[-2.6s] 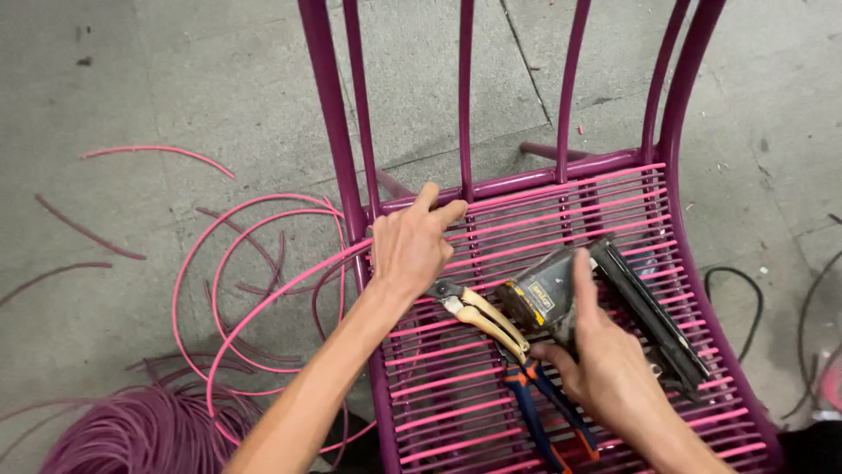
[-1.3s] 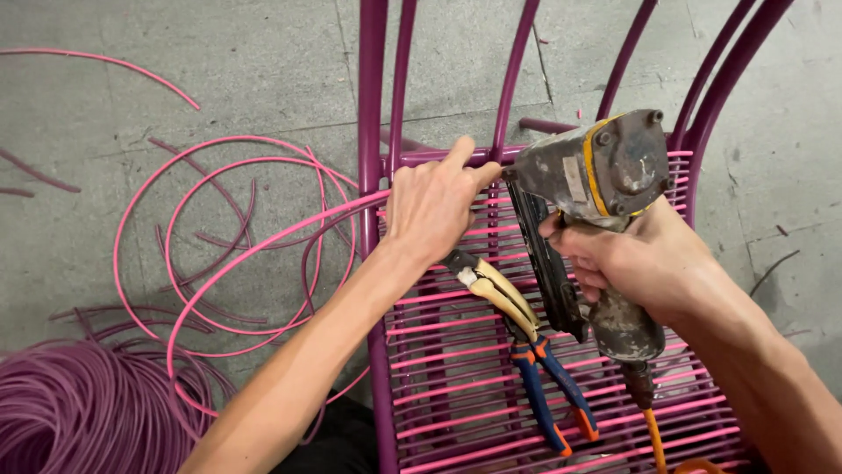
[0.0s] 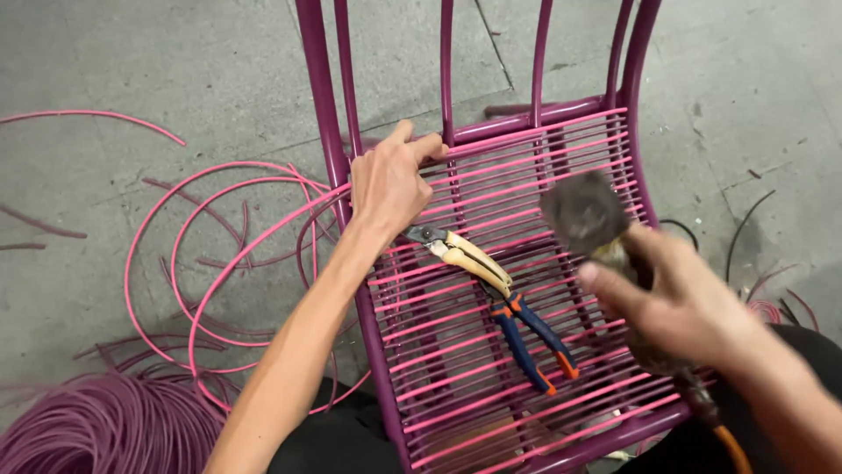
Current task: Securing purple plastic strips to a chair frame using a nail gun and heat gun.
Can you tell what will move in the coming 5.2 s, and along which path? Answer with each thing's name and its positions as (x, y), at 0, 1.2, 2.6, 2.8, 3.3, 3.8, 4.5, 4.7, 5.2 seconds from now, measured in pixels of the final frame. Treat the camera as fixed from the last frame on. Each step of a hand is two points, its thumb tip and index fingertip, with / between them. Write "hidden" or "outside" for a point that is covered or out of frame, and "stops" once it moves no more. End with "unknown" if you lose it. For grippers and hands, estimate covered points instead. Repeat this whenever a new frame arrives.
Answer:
grey pneumatic nail gun: (612, 257) (607, 304) stops
blue and orange cutting pliers: (526, 332) (550, 325) (463, 226) (464, 226) (462, 251) (473, 344) stops
pink and purple plastic strips: (347, 190) (357, 196) (354, 207) (354, 204) (348, 206) (337, 195) (336, 206) (337, 204) (348, 209)
left hand: (416, 173)/(441, 154) (432, 172)/(439, 168) (435, 157)/(431, 162) (434, 162)/(434, 170) (440, 174)/(438, 165) (432, 153)/(432, 153) (415, 168)/(415, 163) (436, 167)/(431, 161) (417, 193)/(443, 172)
right hand: (578, 277)/(600, 277) (578, 323)/(507, 320) (476, 201)/(440, 210) (477, 202)/(445, 208) (468, 275)/(480, 268) (542, 208)/(547, 187) (489, 159)/(489, 145) (483, 165)/(487, 158) (495, 160)/(487, 152)

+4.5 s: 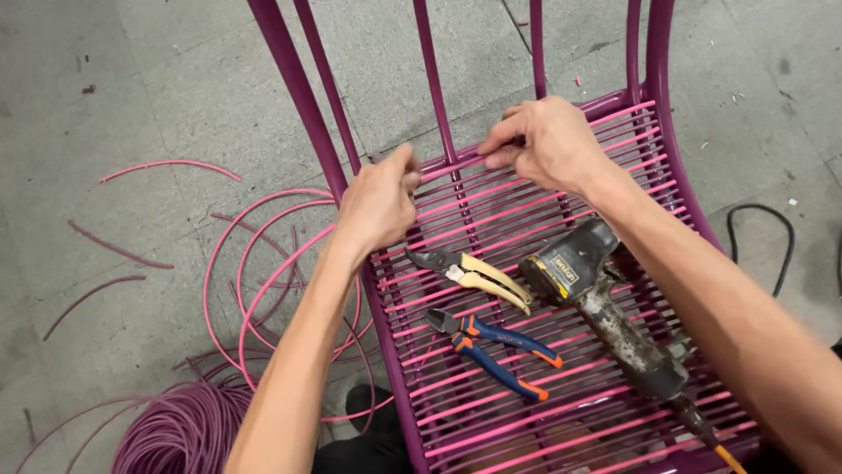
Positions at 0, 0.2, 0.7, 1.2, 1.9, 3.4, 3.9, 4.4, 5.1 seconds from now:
grey pneumatic nail gun: (608, 305) (608, 305) (608, 305) (608, 305) (608, 305) (589, 187) (497, 176) (497, 169) (501, 166)
left hand: (410, 178)/(411, 173) (428, 177)/(424, 170) (412, 204)/(437, 180) (427, 188)/(438, 176) (416, 190)/(437, 177) (416, 207)/(424, 169) (402, 185)/(414, 168) (412, 196)/(420, 164) (413, 192)/(430, 165)
right hand: (485, 160)/(484, 146) (479, 168)/(480, 161) (489, 162)/(478, 155) (492, 180)/(468, 169) (474, 171)/(463, 163) (576, 232)/(588, 208) (474, 200)/(475, 179) (473, 199)/(466, 154) (481, 199)/(471, 171)

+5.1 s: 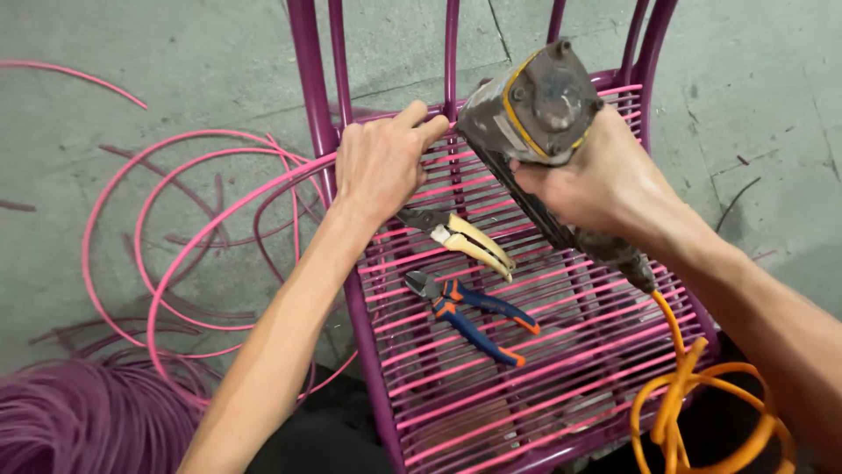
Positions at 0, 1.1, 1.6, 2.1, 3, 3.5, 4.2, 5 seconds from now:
grey pneumatic nail gun: (542, 138) (568, 157) (559, 160) (559, 161) (577, 158) (594, 250) (624, 315) (624, 315)
blue and orange cutting pliers: (467, 312) (467, 312) (467, 312) (467, 312) (467, 312) (467, 312) (486, 328) (457, 216)
pink and purple plastic strips: (333, 159) (345, 154) (345, 153) (348, 153) (354, 155) (347, 162) (331, 176) (337, 183)
left hand: (419, 155)/(444, 128) (426, 161)/(454, 131) (427, 155)/(451, 130) (430, 156)/(455, 129) (433, 158)/(459, 131) (424, 147)/(451, 131) (445, 141)/(450, 131) (457, 131)/(442, 143)
right hand: (515, 170)/(505, 139) (539, 175)/(534, 175) (533, 171)/(529, 168) (532, 176)/(521, 158) (533, 172)/(533, 157) (577, 283)/(597, 233) (466, 364)/(478, 301) (470, 186)/(438, 195)

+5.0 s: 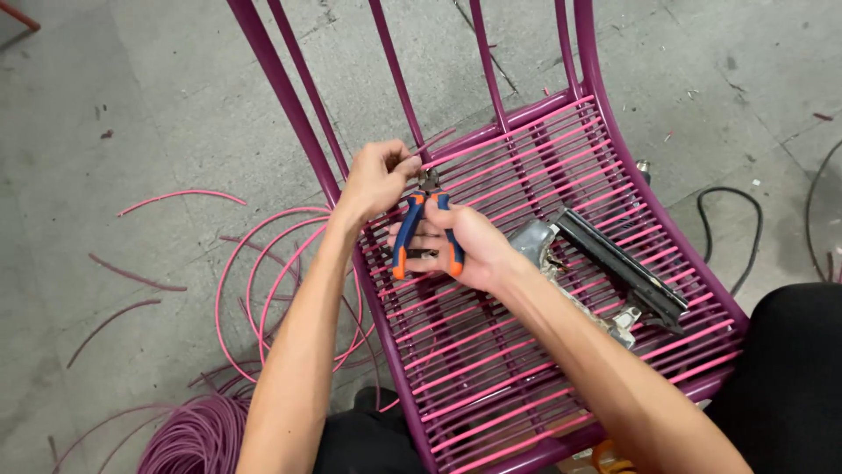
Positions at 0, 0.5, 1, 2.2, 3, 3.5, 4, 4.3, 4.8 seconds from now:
blue and orange cutting pliers: (426, 226) (429, 235) (443, 327) (453, 324) stops
pink and purple plastic strips: (331, 221) (338, 191) (332, 217) (336, 222) (339, 217) (341, 220) (347, 209) (346, 218) (355, 209)
left hand: (417, 159)/(410, 171) (413, 152)/(413, 155) (405, 174)/(399, 176) (405, 183)/(396, 181) (402, 180)/(410, 172) (403, 181)/(408, 172) (408, 195)/(422, 182) (406, 194)/(421, 179) (411, 185)/(423, 166)
right hand: (429, 200)/(407, 213) (426, 242)/(434, 227) (444, 364)/(450, 294) (437, 173)/(433, 163) (440, 169)/(428, 161) (445, 167)/(433, 161) (462, 185)/(448, 169) (468, 183)/(443, 170) (462, 158)/(446, 156)

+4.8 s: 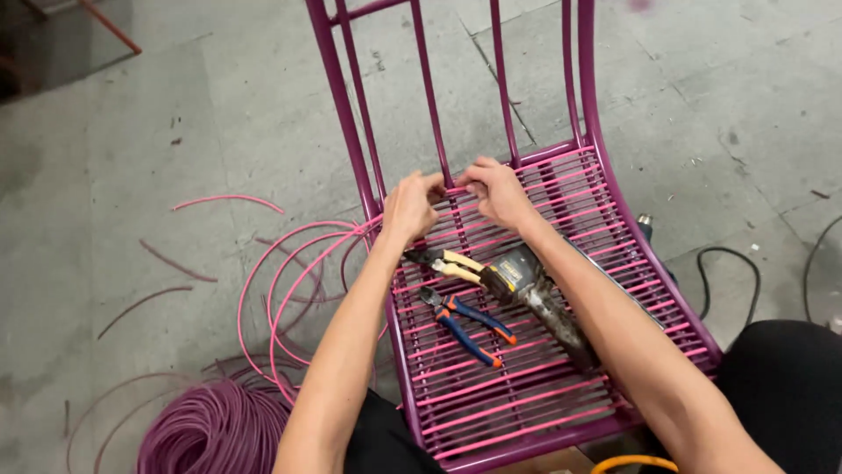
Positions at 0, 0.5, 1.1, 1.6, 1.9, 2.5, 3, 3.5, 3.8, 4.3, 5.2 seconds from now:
grey pneumatic nail gun: (537, 296) (537, 296) (537, 296) (537, 296) (537, 296) (537, 296) (537, 296) (537, 296) (537, 296) (537, 296) (527, 185)
pink and purple plastic strips: (380, 219) (366, 211) (358, 207) (354, 206) (355, 207) (357, 206) (363, 213) (360, 217) (365, 217) (363, 217) (356, 211)
left hand: (429, 205)/(441, 190) (422, 193)/(428, 185) (418, 187)/(422, 181) (413, 186)/(419, 177) (409, 190)/(420, 182) (412, 186)/(422, 176) (416, 198)/(430, 188) (410, 200)/(427, 187) (417, 202)/(432, 189) (419, 214)/(432, 184) (418, 213)/(422, 180)
right hand: (474, 188)/(461, 184) (470, 187)/(445, 177) (462, 182)/(443, 175) (460, 180)/(441, 176) (458, 180)/(442, 176) (458, 180)/(443, 174) (473, 198)/(447, 177) (472, 194)/(447, 184) (470, 199)/(450, 184) (496, 219)/(485, 188) (527, 221)/(516, 196)

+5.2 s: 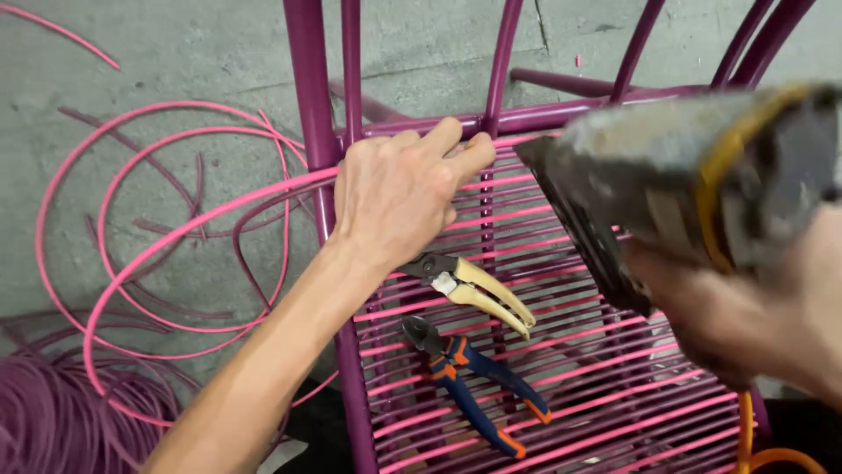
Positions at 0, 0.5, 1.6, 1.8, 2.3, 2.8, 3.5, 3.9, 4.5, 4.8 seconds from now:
grey pneumatic nail gun: (678, 211) (641, 199) (622, 239) (614, 250) (626, 257) (676, 275) (640, 337) (628, 379) stops
pink and purple plastic strips: (335, 175) (336, 175) (338, 173) (338, 172) (336, 169) (334, 173) (331, 209) (340, 202) (231, 227) (236, 177)
left hand: (452, 198)/(480, 146) (456, 202)/(481, 147) (450, 180)/(486, 139) (454, 177)/(486, 139) (456, 171)/(479, 143) (451, 168)/(477, 151) (480, 156)/(458, 148) (476, 152)/(457, 151) (364, 209)/(386, 195) (355, 222)/(408, 188)
right hand: (646, 266)/(638, 216) (595, 229)/(588, 197) (575, 240)/(570, 218) (559, 240)/(563, 221) (579, 240)/(568, 245) (631, 256)/(634, 277) (569, 375)/(645, 296) (520, 162)/(513, 146) (468, 199)/(444, 174) (470, 206)/(450, 182)

